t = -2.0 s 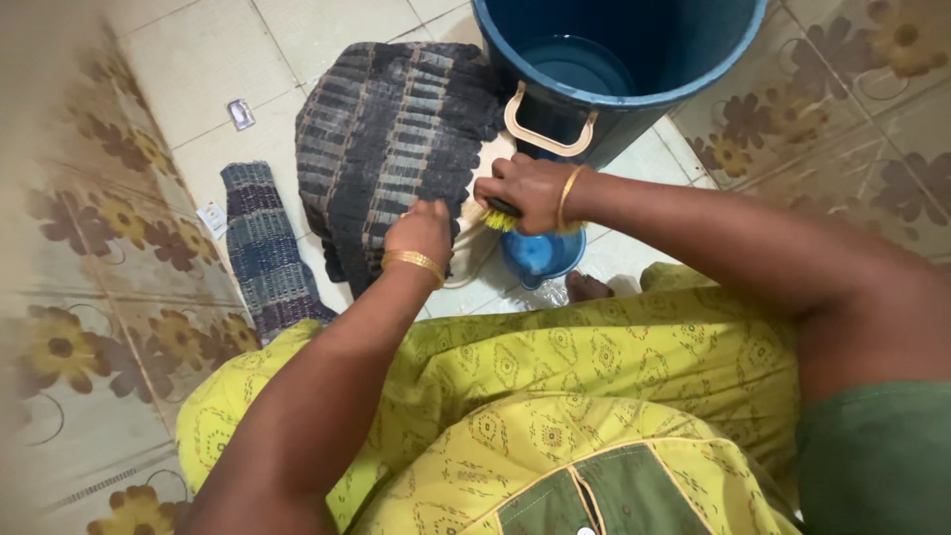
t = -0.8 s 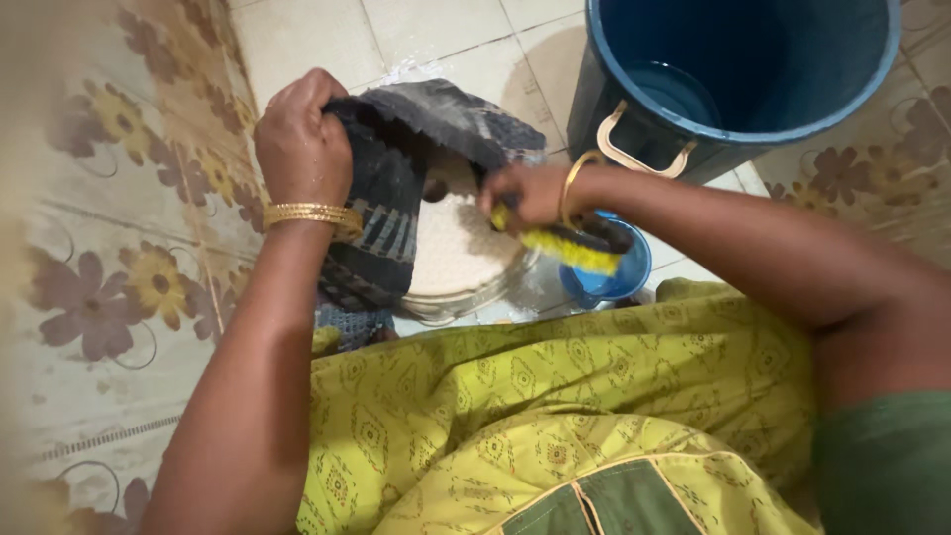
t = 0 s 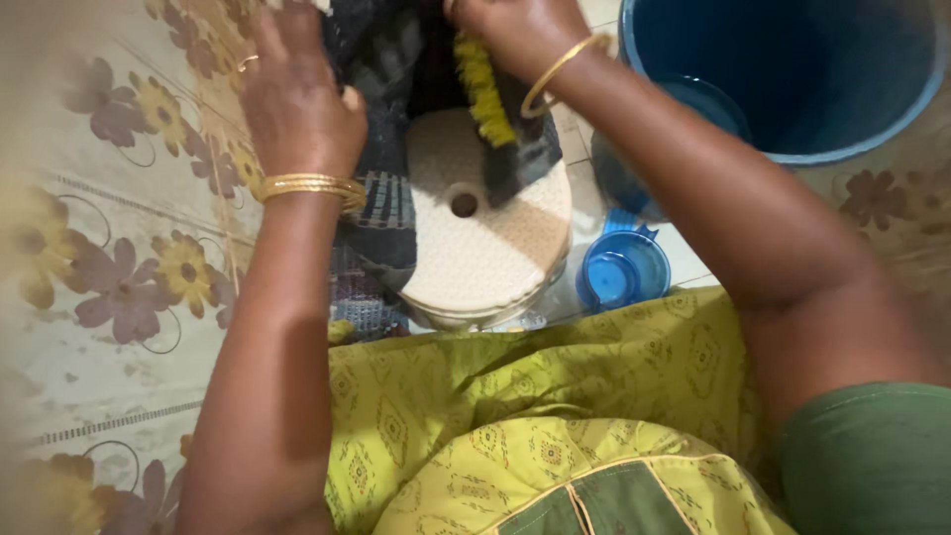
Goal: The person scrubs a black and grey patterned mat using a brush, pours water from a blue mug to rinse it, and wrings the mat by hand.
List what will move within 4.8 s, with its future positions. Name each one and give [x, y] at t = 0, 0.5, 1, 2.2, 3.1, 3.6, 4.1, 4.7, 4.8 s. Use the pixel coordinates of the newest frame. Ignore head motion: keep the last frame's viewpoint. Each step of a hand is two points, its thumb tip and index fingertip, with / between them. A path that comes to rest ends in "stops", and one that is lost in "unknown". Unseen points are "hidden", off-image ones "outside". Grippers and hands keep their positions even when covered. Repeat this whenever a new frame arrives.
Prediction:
black and grey patterned mat: [401, 74] [426, 62] [434, 69] [475, 220] [484, 213] [451, 233] stops
scrub brush with yellow bristles: [487, 86] hidden hidden [564, 217] [506, 209] stops
blue plastic mug: [623, 272] [623, 272] [623, 272] [623, 272] [615, 263] [672, 280] [635, 215] [605, 251] [624, 260]
left hand: [342, 83]/outside [274, 133]/[279, 101] [256, 95]/[278, 40] [450, 299]/[453, 287] [475, 246]/[457, 252] [482, 201]/[473, 205] [477, 154]/[492, 155] [516, 209]/[523, 224] [513, 227]/[512, 242]

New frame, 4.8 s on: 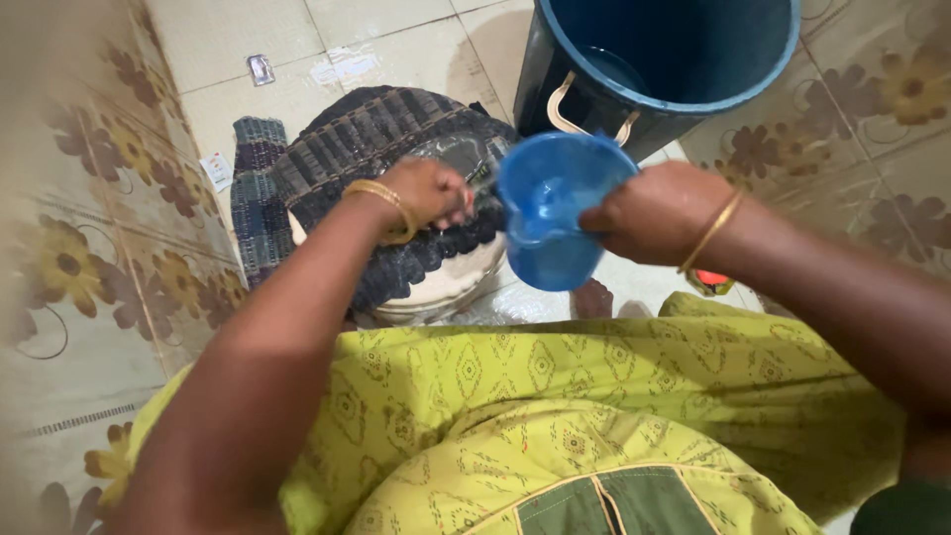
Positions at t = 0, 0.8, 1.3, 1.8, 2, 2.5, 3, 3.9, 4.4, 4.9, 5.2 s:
black and grey patterned mat: [386, 163] [386, 163] [366, 183] [384, 164] [396, 190] [427, 160] [410, 165] [409, 175] [399, 184] [454, 134] [450, 165]
scrub brush with yellow bristles: [453, 160] [453, 160] [410, 184] [348, 252] [313, 154] [314, 156] [372, 184] [522, 137] [453, 161] [388, 136] [436, 2]
blue plastic mug: [562, 205] [580, 230] [572, 244] stops
left hand: [454, 189]/[454, 205] [345, 261]/[341, 256] [436, 329]/[420, 276] [440, 341]/[425, 293] [447, 324]/[432, 287] [435, 308]/[423, 298] [427, 290]/[415, 271] [381, 245]/[391, 236] [307, 206]/[321, 190] [342, 106]/[344, 99] [391, 66]/[382, 62]
right hand: [592, 237]/[591, 236] [554, 243]/[561, 243] [435, 220]/[393, 180] [385, 278]/[340, 268] [337, 180]/[304, 153] [335, 195]/[298, 178] [398, 219]/[359, 188] [513, 118]/[500, 76] [459, 218]/[451, 196] [368, 201]/[391, 138] [415, 98]/[419, 51]

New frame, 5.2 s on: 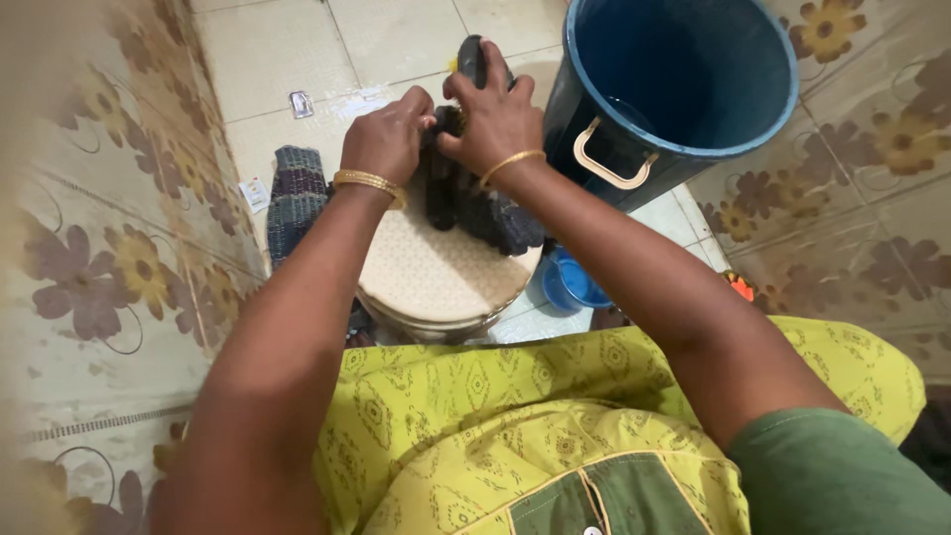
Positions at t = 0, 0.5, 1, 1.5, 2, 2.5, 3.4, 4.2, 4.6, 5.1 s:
black and grey patterned mat: [473, 201] [505, 163] [504, 88] [435, 222] [444, 190] [444, 179] [446, 194] [459, 180] [441, 186] [454, 170]
scrub brush with yellow bristles: [474, 67] [512, 19] [514, 152] [516, 243] [541, 205] [459, 243] [394, 109] [383, 155] [501, 173] [499, 190]
left hand: [428, 115]/[421, 112] [387, 156]/[382, 133] [336, 27]/[337, 11] [407, 326]/[397, 302] [416, 282]/[417, 252] [464, 301]/[460, 276] [471, 306]/[467, 265] [476, 308]/[472, 277] [445, 278]/[452, 239] [409, 208]/[417, 191]
right hand: [447, 142]/[452, 104] [523, 82]/[519, 59] unknown

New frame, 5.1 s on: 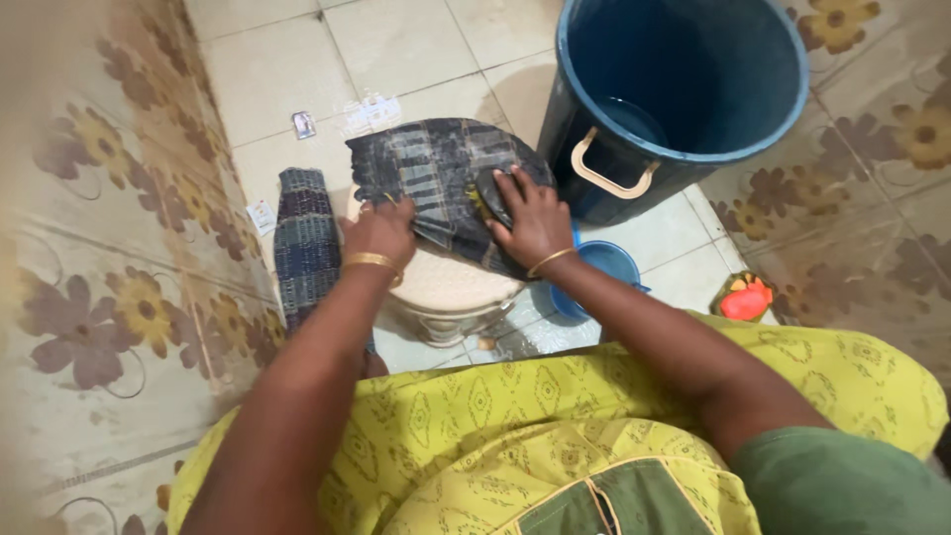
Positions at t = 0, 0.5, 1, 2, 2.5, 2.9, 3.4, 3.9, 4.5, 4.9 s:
black and grey patterned mat: [449, 181] [444, 167] [434, 211] [441, 229] [430, 227] [436, 228] [435, 208] [451, 179] [472, 174] [505, 116]
scrub brush with yellow bristles: [496, 201] [520, 188] [507, 196] [398, 180] [384, 121] [370, 160] [448, 219] [595, 207] [592, 281] [592, 281]
left hand: [404, 225]/[412, 207] [508, 229]/[520, 208] [505, 309]/[502, 288] [501, 324]/[494, 309] [503, 324]/[498, 307] [499, 322]/[493, 309] [500, 323]/[494, 307] [461, 241]/[456, 207] [470, 197]/[472, 175] [514, 120]/[492, 114]
right hand: [492, 224]/[501, 172] [512, 223]/[506, 178] [506, 229]/[507, 173] [409, 222]/[375, 188] [384, 164]/[365, 127] [383, 207]/[354, 186] [450, 248]/[417, 204] [599, 239]/[574, 167] [586, 238]/[576, 222] [499, 166]/[504, 121]

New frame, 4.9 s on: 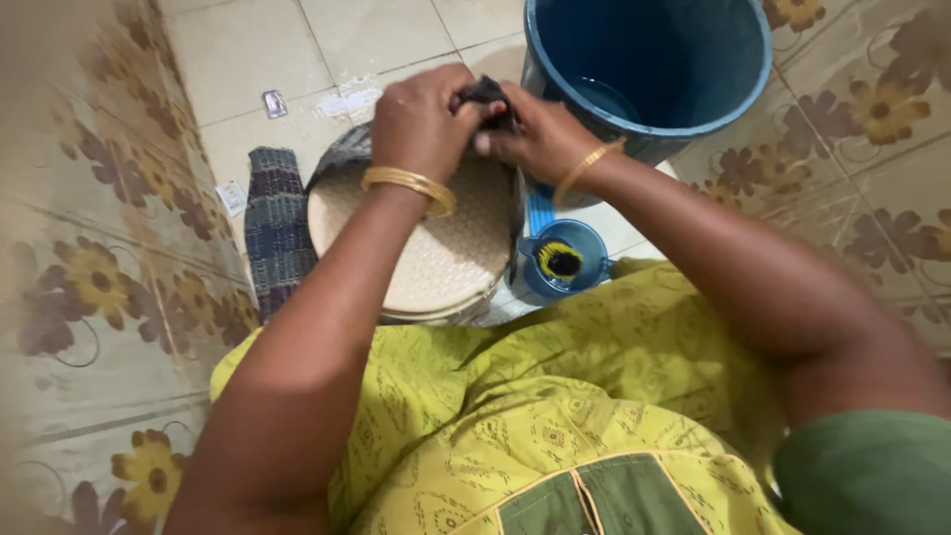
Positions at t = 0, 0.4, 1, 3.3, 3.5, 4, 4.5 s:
black and grey patterned mat: [483, 107] [485, 82] [483, 117] [386, 177] [402, 215] [390, 200] [386, 176]
left hand: [491, 110]/[470, 104] [408, 107]/[415, 99] [443, 54]/[432, 61] [351, 221]/[350, 227] [337, 250]/[328, 250] [331, 240]/[308, 197] [314, 201]/[299, 182]
right hand: [477, 155]/[482, 113] [524, 54]/[520, 33] [438, 127]/[453, 45] [361, 51]/[343, 47] [428, 130]/[409, 120] [473, 226]/[455, 180] [503, 127]/[495, 122]

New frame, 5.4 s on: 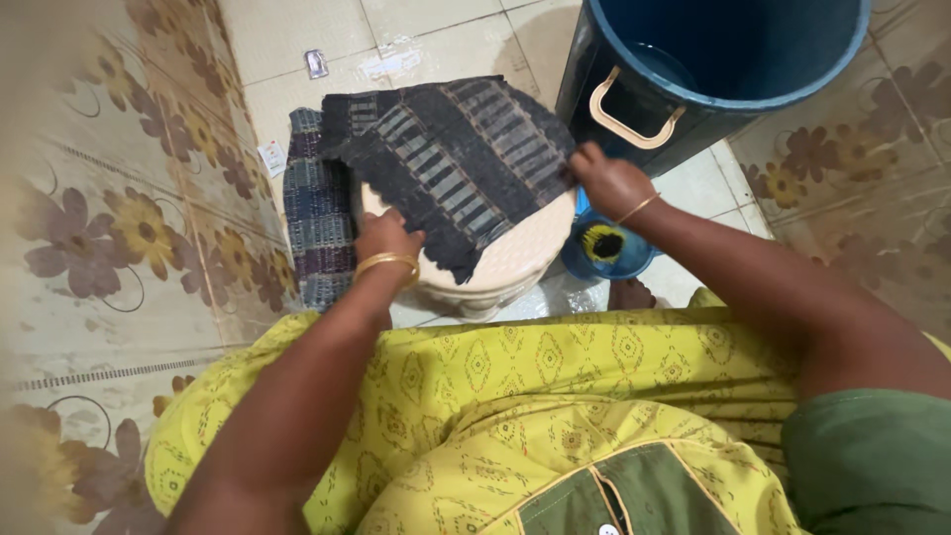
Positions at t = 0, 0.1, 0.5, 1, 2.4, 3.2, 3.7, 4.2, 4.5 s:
black and grey patterned mat: [453, 163] [450, 156] [455, 136] [456, 135] [446, 131] [459, 120] [462, 125] [463, 122] [456, 132]
scrub brush with yellow bristles: [602, 242] [602, 242] [595, 235] [596, 240] [492, 162] [442, 167] [410, 195] [370, 159] [468, 15]
left hand: [421, 235]/[399, 223] [421, 226]/[403, 215] [416, 204]/[396, 188] [417, 206]/[418, 189] [476, 279]/[474, 233] [472, 287]/[471, 251] [483, 297]/[478, 263] [479, 305]/[481, 239] [482, 295]/[482, 230]
right hand: [588, 184]/[578, 172] [580, 169]/[576, 157] [596, 248]/[601, 218] [602, 253]/[588, 234] [511, 204]/[492, 173] [462, 202]/[445, 184] [432, 231]/[406, 218] [366, 163]/[369, 145] [458, 54]/[457, 17]

